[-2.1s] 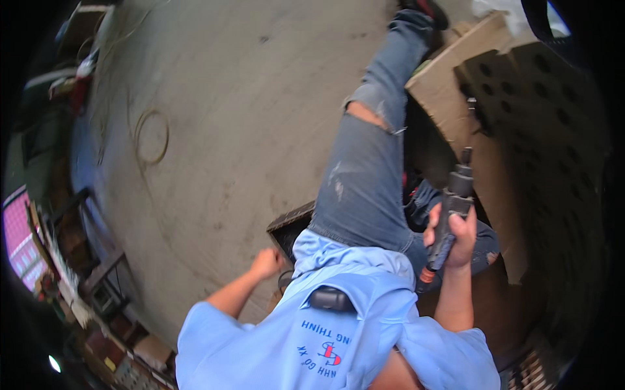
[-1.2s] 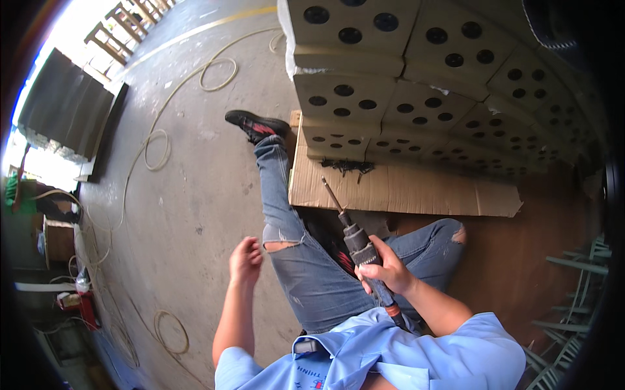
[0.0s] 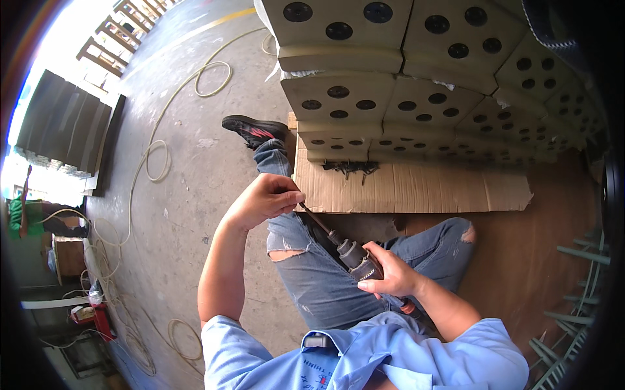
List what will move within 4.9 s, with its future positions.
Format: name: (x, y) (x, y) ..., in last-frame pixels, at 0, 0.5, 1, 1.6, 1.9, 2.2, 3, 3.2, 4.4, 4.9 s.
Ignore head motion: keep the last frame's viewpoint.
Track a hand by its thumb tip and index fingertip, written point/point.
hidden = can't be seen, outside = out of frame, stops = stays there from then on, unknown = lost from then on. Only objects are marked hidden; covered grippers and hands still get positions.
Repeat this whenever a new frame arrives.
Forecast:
grey pneumatic screwdriver with air hose: (359, 263) (348, 233) (323, 215) (319, 210) (317, 201) (314, 196) (347, 236) (365, 248) (352, 246) (326, 213)
small black screw: (303, 169) (308, 143) (311, 114) (307, 114) (305, 109) (306, 107) hidden hidden hidden hidden
small black screw: hidden hidden hidden hidden hidden hidden hidden (317, 189) hidden (311, 110)
left hand: (305, 195)/(299, 204) (310, 136)/(315, 147) (309, 121)/(320, 129) (304, 161)/(315, 166) (281, 171)/(288, 171) (295, 194)/(302, 195) (321, 196)/(318, 193) (314, 191)/(315, 192) (308, 153)/(300, 165) (311, 114)/(321, 123)
right hand: (360, 287)/(357, 262) (356, 248)/(342, 240) (324, 225)/(314, 231) (316, 218)/(309, 218) (312, 208)/(308, 206) (307, 203)/(305, 200) (344, 253)/(343, 236) (362, 267)/(361, 249) (355, 264)/(345, 245) (331, 221)/(314, 237)

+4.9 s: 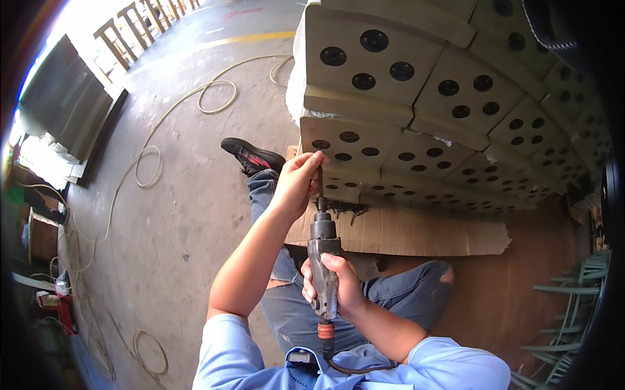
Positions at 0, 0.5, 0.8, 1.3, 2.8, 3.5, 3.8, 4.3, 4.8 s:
grey pneumatic screwdriver with air hose: (323, 248) (320, 246) (316, 244) (314, 229) (383, 289) (365, 290) (363, 289) (365, 281) (355, 248)
small black screw: hidden hidden hidden hidden hidden (329, 220) (331, 219) (338, 197) (342, 143)
left hand: (319, 153)/(326, 163) (318, 152)/(328, 162) (298, 173)/(310, 178) (312, 213)/(315, 212) (324, 204)/(327, 202) (323, 210)/(327, 209) (326, 208)/(330, 210) (332, 192)/(335, 194) (340, 146)/(342, 152)
right hand: (328, 255)/(309, 269) (319, 257)/(310, 254) (319, 249)/(299, 264) (311, 235)/(302, 238) (381, 302)/(377, 287) (361, 306)/(358, 290) (361, 305)/(357, 289) (364, 296)/(358, 277) (364, 257)/(339, 271)

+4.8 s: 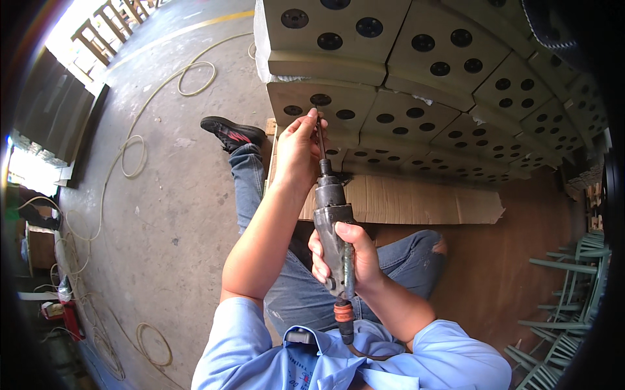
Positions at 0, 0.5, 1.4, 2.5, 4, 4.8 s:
grey pneumatic screwdriver with air hose: (333, 214) (324, 214) (315, 197) (349, 237) (320, 218) (319, 213)
small black screw: hidden hidden hidden (307, 133) (322, 111) (321, 110)
left hand: (313, 111)/(317, 117) (313, 106)/(317, 116) (298, 138)/(305, 139) (298, 118)/(308, 127) (295, 144)/(302, 140) (326, 118)/(332, 131)
right hand: (343, 224)/(318, 240) (328, 225)/(309, 224) (314, 204)/(302, 208) (347, 253)/(336, 230) (320, 226)/(309, 221) (327, 222)/(301, 232)

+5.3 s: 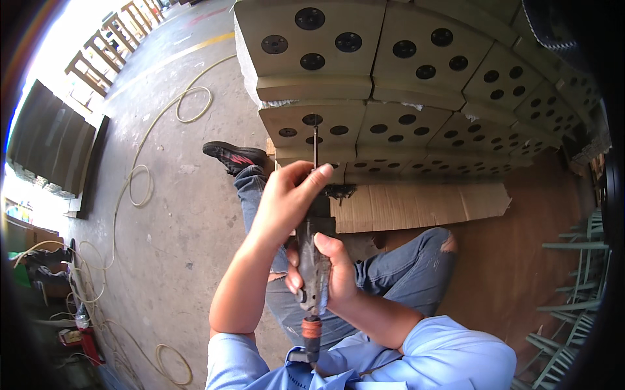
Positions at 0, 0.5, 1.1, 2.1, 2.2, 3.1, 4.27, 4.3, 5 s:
grey pneumatic screwdriver with air hose: (316, 226) (325, 225) (324, 212) (314, 205) (321, 203) (408, 274) (457, 225) (458, 225) (463, 219)
small black screw: hidden hidden hidden hidden hidden (381, 202) (443, 151) (443, 150) (454, 140)
left hand: (327, 166)/(325, 175) (332, 170)/(334, 186) (331, 156)/(333, 172) (280, 208)/(285, 204) (284, 212)/(288, 206) (377, 197)/(381, 196) (444, 140)/(448, 147) (444, 140)/(448, 147) (425, 146)/(428, 150)
right hand: (325, 234)/(294, 246) (331, 233)/(304, 247) (327, 216)/(304, 232) (306, 205)/(301, 206) (315, 206)/(309, 207) (407, 287)/(401, 274) (459, 235)/(448, 218) (459, 235)/(448, 218) (463, 227)/(454, 214)

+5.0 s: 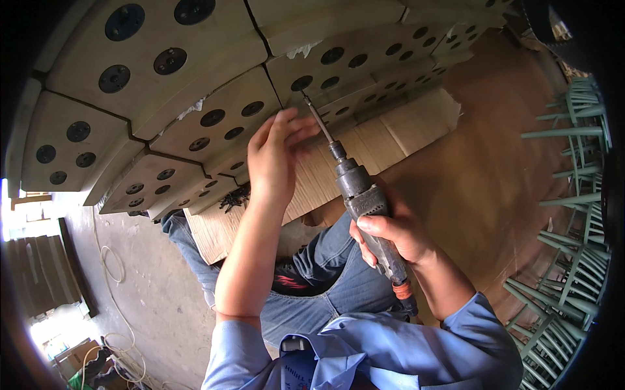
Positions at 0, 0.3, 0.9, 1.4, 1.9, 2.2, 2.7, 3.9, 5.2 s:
grey pneumatic screwdriver with air hose: (364, 200) (355, 186) (351, 229) (342, 259) (334, 267) (325, 265) (336, 260) (368, 242) (391, 183)
small black screw: hidden hidden hidden hidden hidden (244, 194) (260, 192) (306, 156) (339, 92)
left hand: (280, 116)/(294, 113) (235, 186)/(234, 184) (243, 201)/(231, 195) (231, 201)/(225, 196) (217, 206)/(220, 204) (231, 196)/(239, 193) (249, 191)/(255, 191) (294, 139)/(305, 156) (341, 90)/(350, 97)
right hand: (360, 219)/(351, 193) (351, 205)/(346, 183) (348, 251)/(343, 214) (340, 281)/(336, 248) (332, 289)/(327, 259) (323, 289)/(317, 255) (335, 285)/(326, 249) (366, 269)/(358, 228) (381, 203)/(382, 176)

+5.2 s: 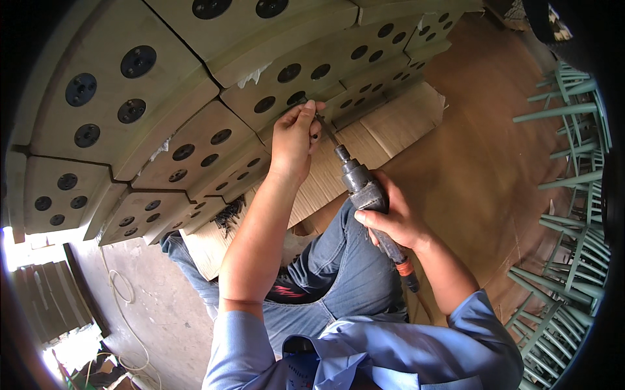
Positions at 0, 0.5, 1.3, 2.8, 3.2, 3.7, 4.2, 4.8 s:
grey pneumatic screwdriver with air hose: (367, 193) (363, 181) (364, 218) (364, 205) (361, 200) (356, 185) (349, 174) (355, 239)
small black screw: (314, 136) (313, 155) (289, 137) (306, 116) (304, 112) (299, 106) (296, 103) hidden
left hand: (310, 103)/(322, 108) (300, 149)/(302, 140) (275, 135)/(273, 128) (298, 113)/(304, 113) (295, 109)/(303, 113) (251, 183)/(254, 180) (238, 218)/(218, 212) (236, 212)/(225, 209)
right hand: (357, 215)/(359, 186) (350, 201)/(357, 176) (356, 242)/(356, 208) (355, 231)/(355, 194) (349, 223)/(353, 194) (343, 207)/(350, 185) (336, 197)/(346, 175) (349, 259)/(350, 228)

